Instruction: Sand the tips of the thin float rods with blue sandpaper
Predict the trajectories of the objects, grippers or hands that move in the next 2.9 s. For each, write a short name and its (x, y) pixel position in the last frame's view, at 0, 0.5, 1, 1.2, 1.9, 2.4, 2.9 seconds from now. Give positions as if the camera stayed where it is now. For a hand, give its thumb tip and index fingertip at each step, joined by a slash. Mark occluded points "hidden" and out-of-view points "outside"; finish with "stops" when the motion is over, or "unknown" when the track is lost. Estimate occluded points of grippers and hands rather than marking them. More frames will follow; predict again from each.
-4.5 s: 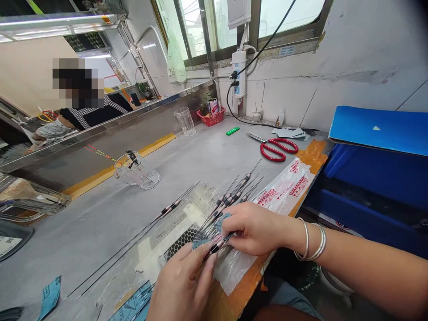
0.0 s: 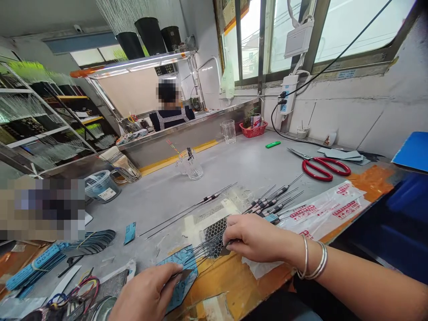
thin float rod with black banded body: (229, 242) (233, 242) (240, 234) (244, 231) (258, 227) (259, 229) (251, 228)
small blue sandpaper piece: (179, 275) (204, 258) (221, 246) (227, 240) (254, 228) (255, 231) (231, 239)
left hand: (175, 277)/(182, 276) (200, 259)/(208, 258) (219, 246)/(227, 246) (226, 240)/(234, 241) (250, 231)/(258, 236) (250, 232)/(257, 242) (229, 240)/(243, 237)
right hand: (235, 245)/(230, 249) (237, 243)/(238, 246) (256, 233)/(244, 232) (260, 228)/(250, 229) (269, 225)/(263, 227) (270, 225)/(263, 230) (265, 225)/(259, 227)

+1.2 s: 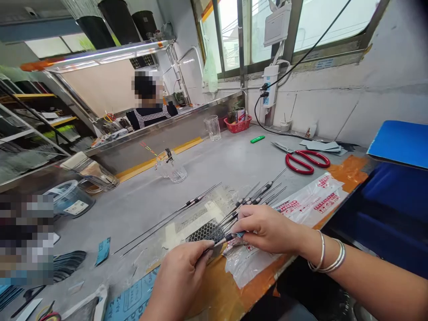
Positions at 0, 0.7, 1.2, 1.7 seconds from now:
thin float rod with black banded body: (226, 239) (241, 233) (241, 236) (234, 234)
small blue sandpaper piece: (209, 251) (236, 235) (237, 237) (213, 249)
left hand: (207, 252)/(216, 251) (232, 238)/(241, 242) (232, 240)/(239, 249) (211, 251)/(226, 245)
right hand: (243, 234)/(232, 236) (252, 230)/(246, 232) (253, 230)/(246, 235) (248, 230)/(242, 233)

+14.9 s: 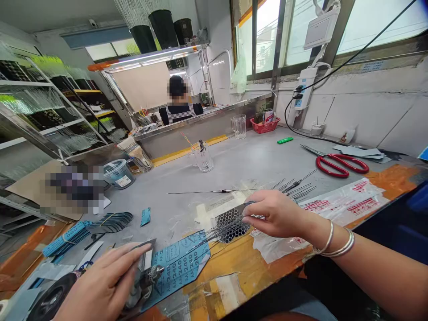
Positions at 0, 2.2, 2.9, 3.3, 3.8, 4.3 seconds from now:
thin float rod with black banded body: (257, 217) (267, 214) (262, 213) stops
small folded blue-grey sandpaper piece: (250, 209) (286, 213) (272, 199) (268, 211) stops
left hand: (148, 271)/(151, 251) (259, 218)/(260, 219) (259, 218)/(261, 217) (259, 220)/(264, 220) stops
right hand: (246, 217)/(248, 220) (294, 220)/(290, 221) (281, 207)/(283, 211) (274, 213)/(274, 217) stops

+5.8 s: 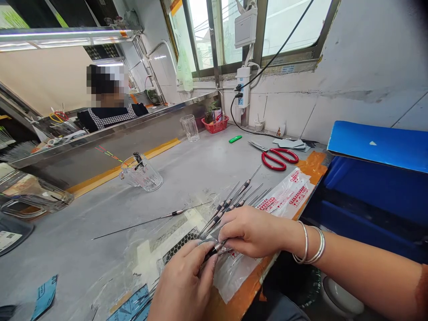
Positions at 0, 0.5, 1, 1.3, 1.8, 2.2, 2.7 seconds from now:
small folded blue-grey sandpaper piece: (221, 240) (217, 237) (217, 236) (217, 236) (217, 237) (218, 237) (231, 233)
right hand: (227, 241)/(225, 246) (228, 241)/(225, 247) (229, 242)/(223, 247) (229, 242)/(226, 246) (228, 243)/(223, 246) (228, 241)/(224, 246) (234, 235)/(231, 237)

